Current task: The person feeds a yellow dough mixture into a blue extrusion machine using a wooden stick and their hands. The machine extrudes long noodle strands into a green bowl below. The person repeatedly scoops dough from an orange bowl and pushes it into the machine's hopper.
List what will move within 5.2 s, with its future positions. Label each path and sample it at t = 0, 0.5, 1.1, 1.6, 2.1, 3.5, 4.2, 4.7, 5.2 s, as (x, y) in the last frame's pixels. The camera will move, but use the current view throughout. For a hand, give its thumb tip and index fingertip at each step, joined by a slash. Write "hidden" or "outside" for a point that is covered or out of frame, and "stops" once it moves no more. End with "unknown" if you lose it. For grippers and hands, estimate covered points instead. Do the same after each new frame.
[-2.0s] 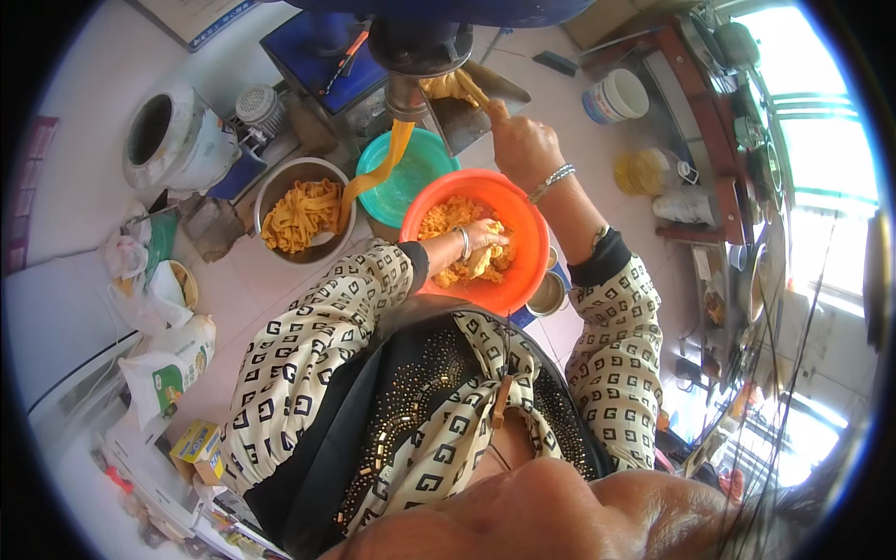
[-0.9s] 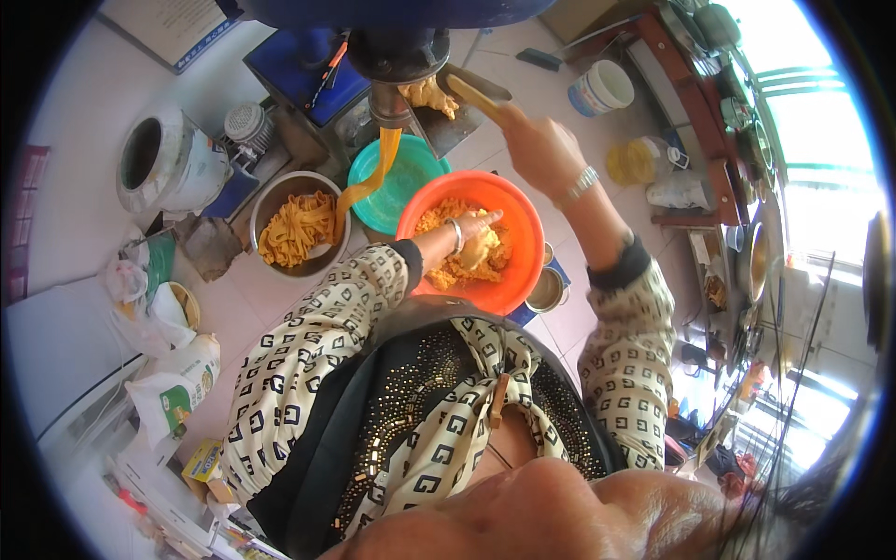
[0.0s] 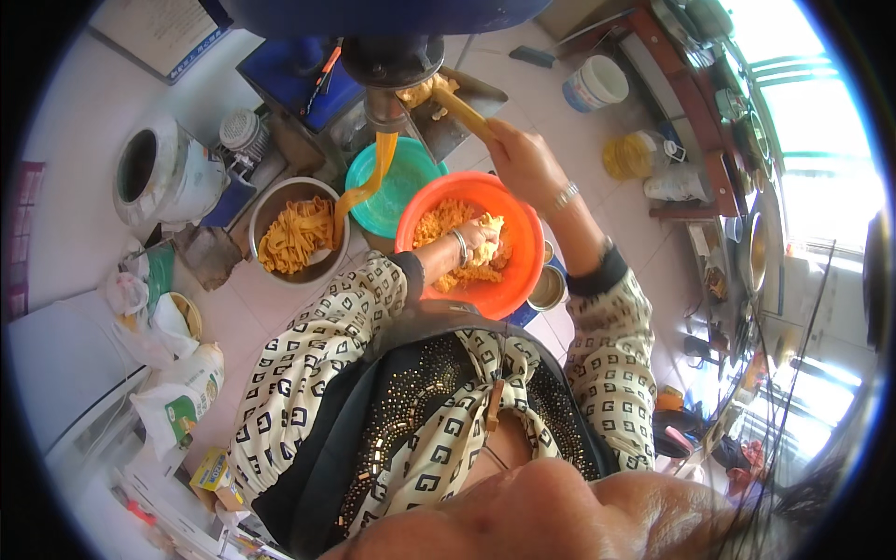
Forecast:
wooden stick: (465, 113) (459, 102) (468, 100) (451, 100) (459, 100) (454, 108) (458, 101) (457, 97) (459, 109)
left hand: (496, 239)/(499, 236) (493, 240)/(496, 234) (498, 215)/(505, 224) (498, 238)/(501, 237) (495, 223)/(501, 224) (509, 229)/(512, 221) (496, 232)/(497, 220) (503, 222)/(511, 230) (496, 241)/(507, 229)
right hand: (496, 142)/(487, 126) (475, 129)/(476, 123) (498, 135)/(496, 117) (469, 132)/(468, 118) (486, 135)/(481, 118) (480, 145)/(480, 128) (486, 136)/(487, 122) (489, 129)/(487, 117) (495, 134)/(489, 118)

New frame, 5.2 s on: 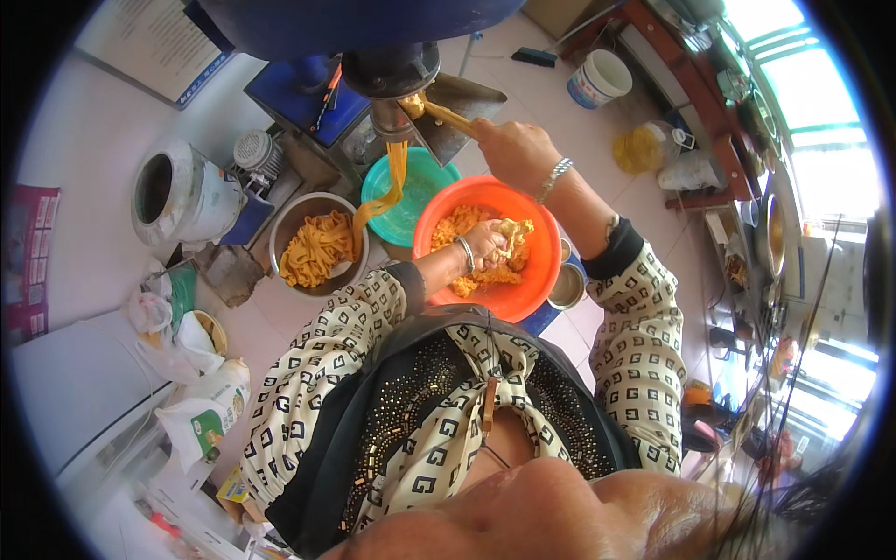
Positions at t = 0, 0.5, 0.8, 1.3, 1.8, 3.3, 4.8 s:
wooden stick: (452, 119) (445, 119) (438, 105) (437, 101) (450, 115) (488, 109) (471, 109)
yellow dough lump: (510, 239) (517, 252) (498, 246) (499, 245) (499, 249) (431, 109) (427, 111)
left hand: (505, 247)/(516, 234) (513, 242)/(520, 244) (504, 239)/(516, 231) (495, 252)/(505, 242) (502, 248)/(513, 239) (453, 125)/(426, 91) (425, 143)/(392, 111)
right hand: (489, 140)/(483, 125) (478, 150)/(474, 132) (465, 143)/(466, 127) (465, 128)/(455, 116) (477, 140)/(472, 126) (525, 140)/(518, 131) (513, 140)/(511, 128)

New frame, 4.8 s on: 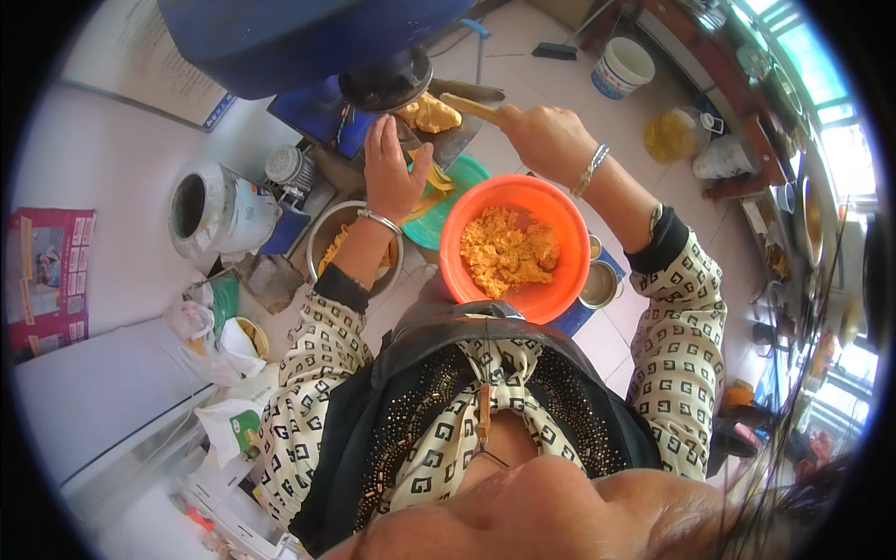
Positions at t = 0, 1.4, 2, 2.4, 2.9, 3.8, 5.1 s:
wooden stick: (473, 108) (457, 107) (474, 126) (476, 119) (502, 122) (469, 124) (575, 267)
yellow dough lump: (430, 113) (442, 114) (438, 107) (442, 106) (470, 114) (460, 127) (298, 64)
left hand: (432, 147)/(395, 117) (482, 165)/(448, 121) (492, 161)/(443, 105) (500, 168)/(455, 112) (531, 188)/(489, 130) (490, 182)/(464, 132) (472, 230)/(477, 213)
right hand: (520, 136)/(518, 123) (496, 132)/(494, 123) (513, 153)/(509, 136) (518, 151)/(514, 134) (531, 170)/(538, 151) (496, 171)/(508, 146) (573, 298)/(579, 296)

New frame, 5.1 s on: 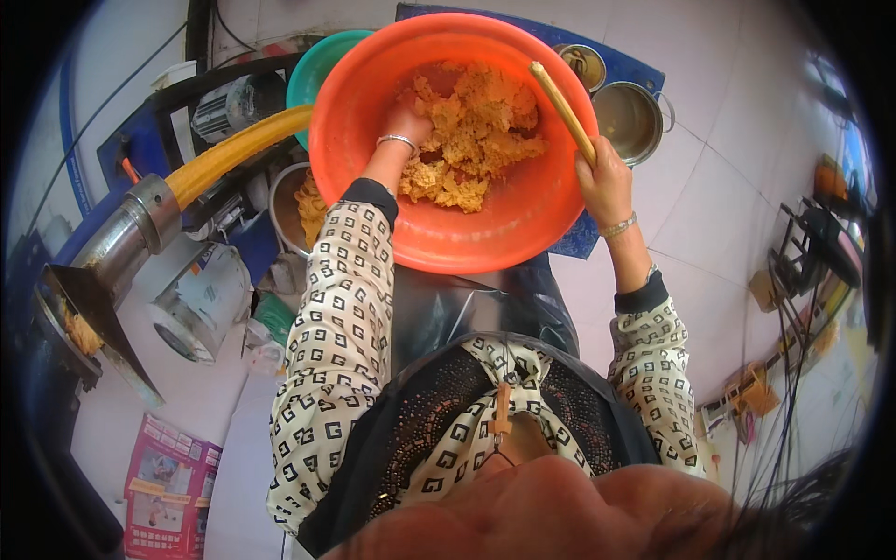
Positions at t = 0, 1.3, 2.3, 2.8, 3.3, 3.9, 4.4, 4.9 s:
wooden stick: (564, 112) (523, 118) (511, 117) (589, 206) (573, 201) (510, 122) (499, 123) (502, 135)
yellow dough lump: (440, 182) (412, 191) (432, 177) (421, 180) (406, 184) (418, 187) (437, 181) (447, 184)
left hand: (427, 118)/(420, 95) (398, 175)/(382, 168) (431, 190)/(422, 157) (529, 104)/(534, 96) (491, 153)/(472, 150) (419, 168)/(387, 159) (438, 199)/(420, 159) (453, 197)/(439, 171)
right hand: (581, 153)/(587, 147) (540, 151)/(547, 148) (530, 159)/(534, 149) (573, 231)/(576, 226) (560, 231)/(563, 226) (520, 159)/(528, 149) (517, 152)/(521, 142) (521, 168)/(525, 157)

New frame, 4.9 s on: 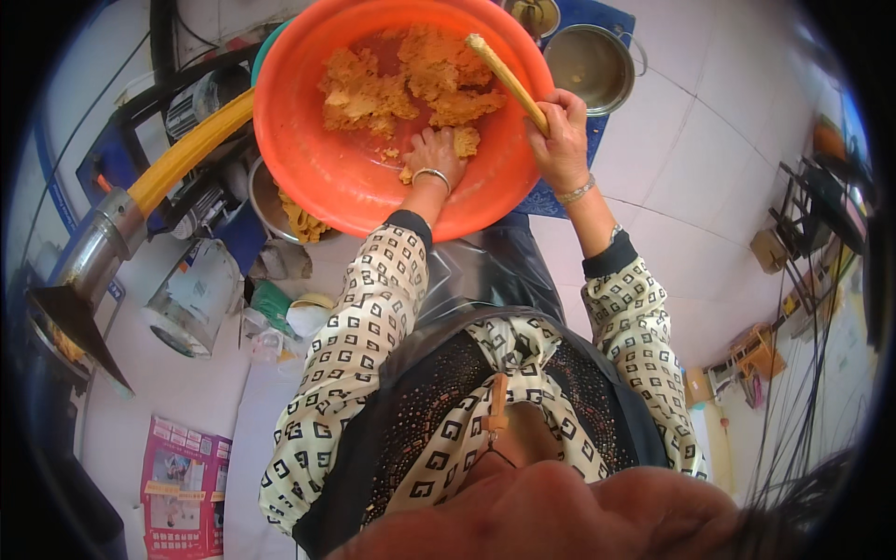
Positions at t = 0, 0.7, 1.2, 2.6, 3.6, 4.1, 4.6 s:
wooden stick: (510, 84) (518, 61) (240, 205) (75, 286) (78, 249) (82, 264) (80, 269)
yellow dough lump: (454, 144) (454, 144) (415, 192) (385, 190) (361, 235) (346, 265) (316, 294)
left hand: (462, 160)/(447, 133) (460, 160)/(433, 137) (423, 192)/(419, 180) (402, 174)/(394, 125) (384, 207)/(377, 145) (354, 217)/(369, 158) (305, 233)/(363, 177)
right hand: (533, 121)/(537, 108) (532, 102)/(536, 91) (347, 246)/(294, 214) (91, 283)/(69, 270) (106, 250)/(79, 231) (105, 262)/(80, 246) (101, 271)/(76, 251)

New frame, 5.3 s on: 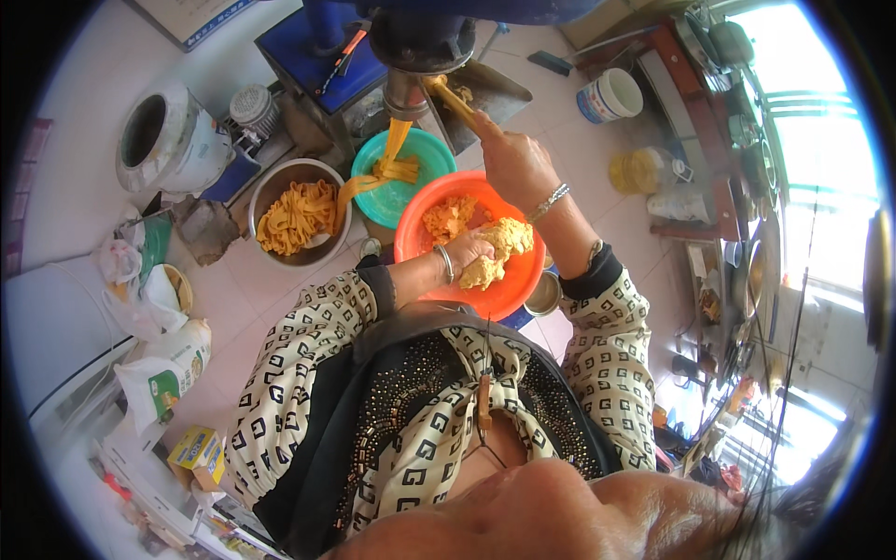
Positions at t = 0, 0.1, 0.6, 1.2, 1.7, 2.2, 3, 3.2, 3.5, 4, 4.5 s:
wooden stick: (461, 108) (459, 106) (466, 101) (472, 100) (459, 103) (549, 102) (510, 115) (491, 110) (481, 97) (468, 101) (490, 106)
yellow dough lump: (497, 251) (498, 252) (505, 260) (496, 261) (497, 259) (495, 180) (464, 98) (451, 102) (451, 97) (444, 113) (435, 94)
left hand: (491, 255)/(510, 237) (493, 253)/(511, 236) (502, 253)/(512, 251) (493, 265)/(508, 242) (495, 263)/(508, 236) (488, 173)/(503, 150) (483, 140)/(484, 99) (478, 137)/(473, 108) (481, 135)/(475, 100) (475, 193)/(471, 139) (468, 153)/(459, 107)
right hand: (497, 152)/(482, 117) (493, 149)/(479, 114) (492, 137)/(486, 108) (493, 126)/(485, 100) (491, 138)/(479, 108) (576, 138)/(567, 109) (540, 150)/(527, 121) (531, 151)/(515, 121) (525, 138)/(500, 107) (506, 127)/(484, 107) (540, 138)/(515, 105)

